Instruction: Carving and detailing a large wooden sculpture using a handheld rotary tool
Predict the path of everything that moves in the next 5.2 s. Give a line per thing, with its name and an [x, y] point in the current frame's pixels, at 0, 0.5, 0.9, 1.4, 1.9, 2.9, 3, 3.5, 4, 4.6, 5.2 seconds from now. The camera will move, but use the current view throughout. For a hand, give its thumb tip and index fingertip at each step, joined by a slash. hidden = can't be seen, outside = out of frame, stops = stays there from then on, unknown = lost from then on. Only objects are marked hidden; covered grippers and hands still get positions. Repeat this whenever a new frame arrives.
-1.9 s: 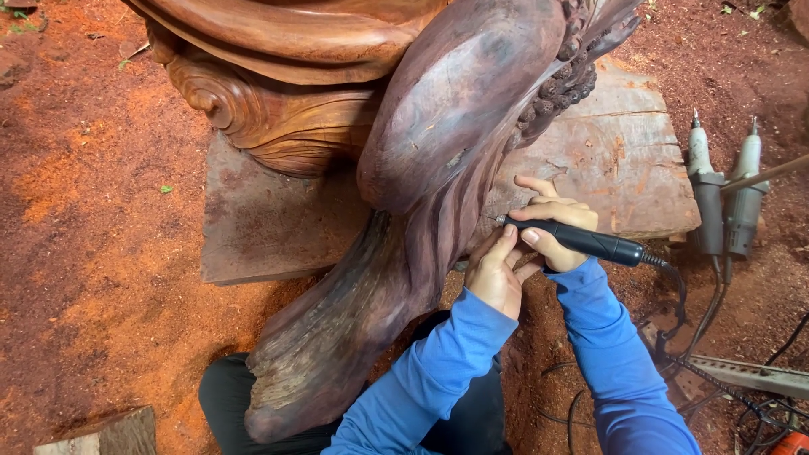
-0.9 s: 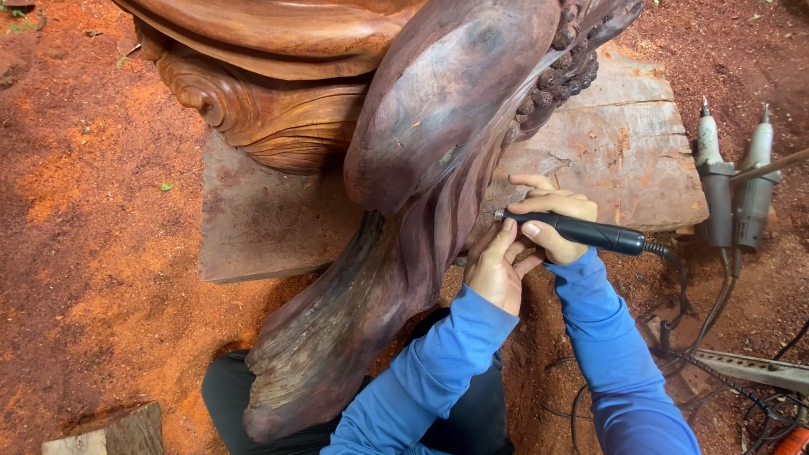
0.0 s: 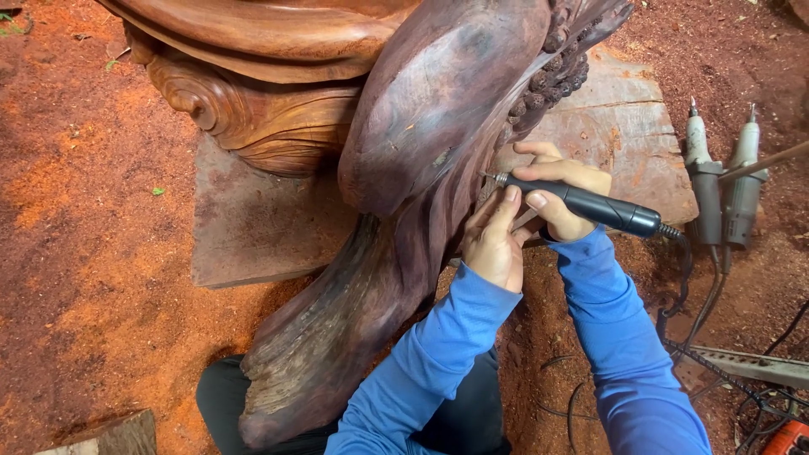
black handheld rotary tool: [587, 205] [591, 211] [573, 215] [579, 207] [615, 228] [621, 225] [619, 202] [602, 180] [595, 185] [594, 191] [582, 211]
left hand: [516, 188]/[521, 178] [520, 193]/[533, 172] [497, 193]/[512, 180] [513, 175]/[522, 162] [533, 226]/[554, 210] [577, 173]/[587, 153] [581, 154]/[583, 141] [567, 133]/[563, 120] [548, 145]/[543, 128] [542, 156]/[535, 138] [513, 180]/[516, 164]
right hand: [530, 196]/[515, 175] [532, 204]/[521, 178] [509, 208]/[500, 189] [521, 194]/[511, 166] [591, 243]/[581, 189] [601, 220]/[608, 171] [608, 196]/[608, 145] [581, 169]/[578, 126] [577, 174]/[562, 135] [569, 187]/[555, 142] [560, 205]/[531, 175]

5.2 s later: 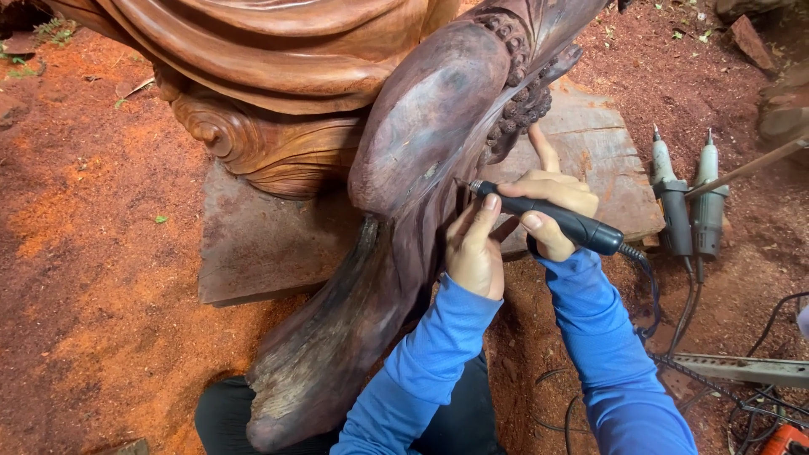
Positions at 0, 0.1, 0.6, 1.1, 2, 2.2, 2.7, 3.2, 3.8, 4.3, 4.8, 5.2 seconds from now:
black handheld rotary tool: [551, 217] [553, 216] [544, 218] [540, 242] [549, 203] [546, 203] [540, 213] [533, 222] [520, 237] [511, 251] [510, 264] [507, 269]
left hand: [492, 194]/[494, 180] [496, 189]/[494, 174] [491, 196]/[493, 184] [484, 216]/[493, 204] [507, 161]/[510, 152] [502, 164]/[505, 157] [491, 178]/[498, 173] [483, 193]/[488, 186] [473, 214]/[477, 204] [464, 231]/[471, 227] [463, 246]/[470, 244] [461, 253]/[467, 257]
right hand: [530, 210]/[505, 187] [524, 209]/[505, 181] [510, 210]/[497, 185] [497, 247]/[486, 218] [508, 181]/[513, 143] [506, 184]/[505, 152] [499, 196]/[491, 166] [492, 208]/[480, 180] [464, 231]/[451, 201] [465, 245]/[452, 221] [465, 258]/[453, 236] [466, 268]/[452, 246]

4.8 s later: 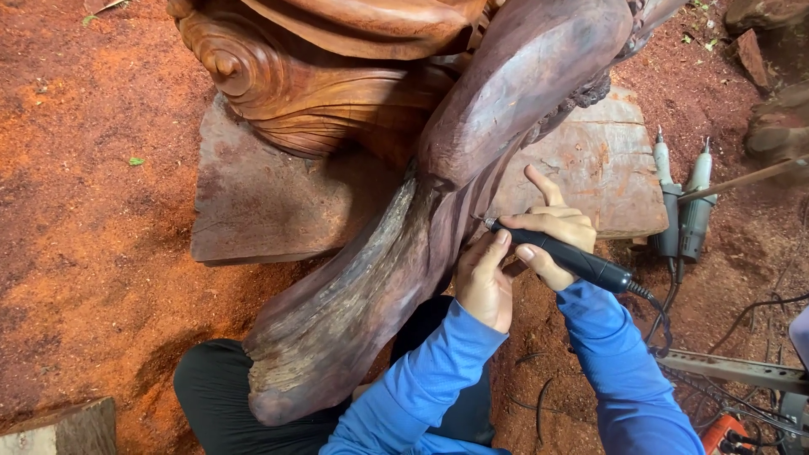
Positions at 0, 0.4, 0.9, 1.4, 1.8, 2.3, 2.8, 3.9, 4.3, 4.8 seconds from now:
black handheld rotary tool: [562, 255] [558, 261] [557, 262] [550, 263] [546, 263] [555, 255] [553, 254] [589, 280] [609, 284] [656, 209]
left hand: [508, 232]/[514, 229] [506, 238]/[511, 244] [501, 245]/[506, 246] [496, 254]/[501, 253] [493, 259]/[497, 258] [505, 236]/[510, 235] [500, 239]/[508, 241] [539, 233]/[550, 228] [586, 227]/[582, 211] [623, 168]/[613, 157]
right hand: [521, 245]/[504, 220] [518, 255]/[499, 230] [518, 256]/[495, 237] [516, 260]/[491, 245] [514, 262]/[490, 247] [519, 249]/[498, 227] [513, 250]/[494, 230] [554, 271]/[546, 223] [591, 299]/[594, 224] [636, 185]/[625, 161]

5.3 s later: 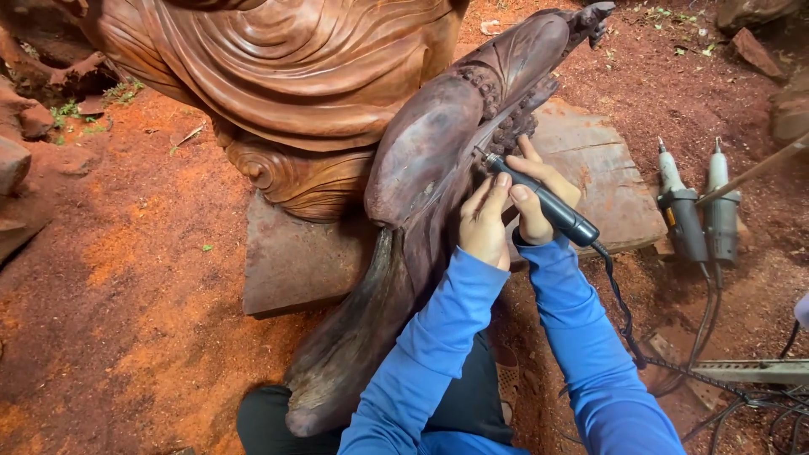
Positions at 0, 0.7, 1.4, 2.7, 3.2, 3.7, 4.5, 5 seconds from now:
black handheld rotary tool: [545, 202] [532, 219] [515, 235] [519, 248] [528, 234] [516, 210] [508, 230] [499, 236]
left hand: [507, 175]/[507, 166] [485, 200]/[490, 191] [471, 219]/[473, 206] [472, 221]/[479, 216] [478, 212]/[484, 202] [525, 216]/[496, 172] [507, 237]/[468, 199] [497, 242]/[457, 205]
right hand: [513, 188]/[510, 162] [496, 211]/[489, 187] [481, 230]/[468, 209] [469, 235]/[469, 213] [481, 211]/[482, 188] [479, 176]/[483, 156] [460, 209]/[457, 186] [451, 218]/[446, 199]

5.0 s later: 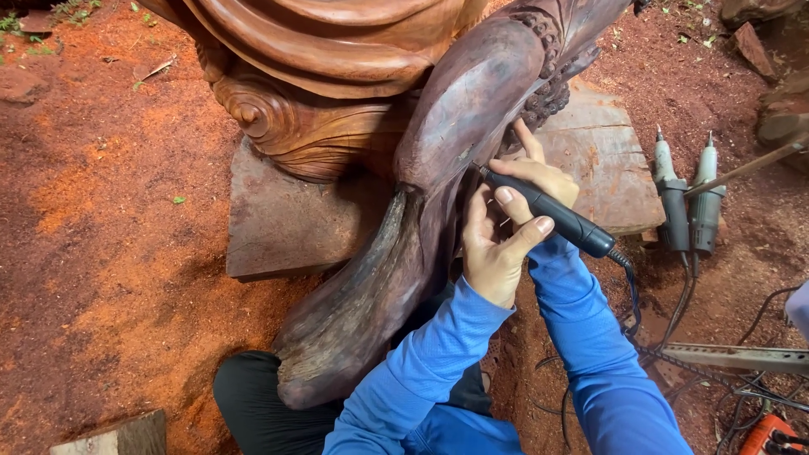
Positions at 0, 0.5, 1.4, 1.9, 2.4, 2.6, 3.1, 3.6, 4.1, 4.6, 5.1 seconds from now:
black handheld rotary tool: [550, 211] [562, 227] [555, 200] [552, 212] [545, 220] [550, 213] [545, 218] [542, 215] [541, 216] [538, 223] [536, 225]
left hand: [549, 217]/[501, 174] [571, 226]/[522, 171] [559, 195]/[516, 158] [556, 209]/[508, 168] [552, 219]/[501, 178] [555, 213]/[508, 171] [550, 219]/[507, 177] [547, 217]/[501, 176] [544, 220]/[500, 177] [541, 226]/[495, 184] [542, 231]/[495, 187]
right hand: [502, 187]/[493, 166] [512, 193]/[514, 161] [504, 153]/[506, 137] [498, 170]/[499, 150] [490, 181]/[490, 165] [499, 174]/[499, 152] [490, 176]/[491, 160] [489, 175]/[491, 158] [486, 175]/[489, 157] [483, 191]/[484, 175] [481, 187]/[480, 171]

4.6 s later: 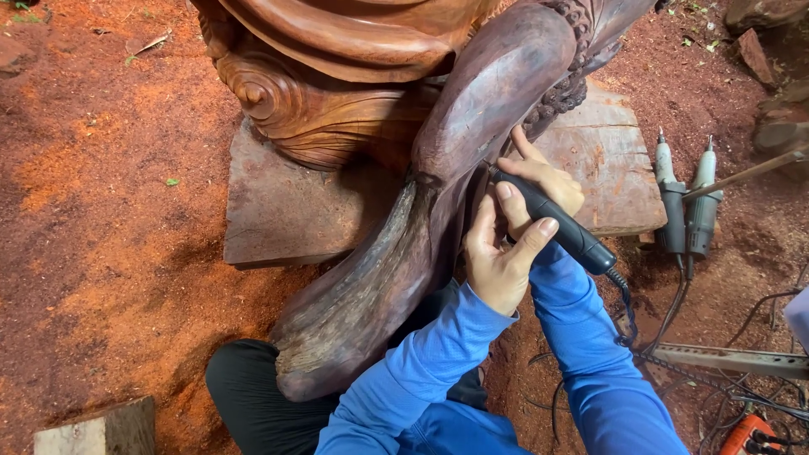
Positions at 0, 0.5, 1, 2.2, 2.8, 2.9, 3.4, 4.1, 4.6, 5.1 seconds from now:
black handheld rotary tool: [555, 221] [553, 223] [568, 209] [546, 236] [541, 236] [539, 237] [530, 245] [525, 253] [527, 265] [530, 276]
left hand: [558, 224]/[511, 180] [559, 230]/[510, 182] [570, 213]/[520, 165] [539, 243]/[494, 195] [543, 240]/[496, 192] [539, 243]/[493, 195] [525, 257]/[483, 210] [511, 277]/[479, 224] [513, 302]/[482, 248] [507, 318]/[484, 263]
right hand: [500, 185]/[501, 169] [498, 182]/[497, 165] [512, 168]/[512, 150] [491, 201]/[486, 186] [490, 193]/[490, 176] [484, 196]/[485, 181] [470, 207]/[468, 193] [466, 225]/[463, 213] [468, 246]/[464, 234] [471, 261]/[466, 253]

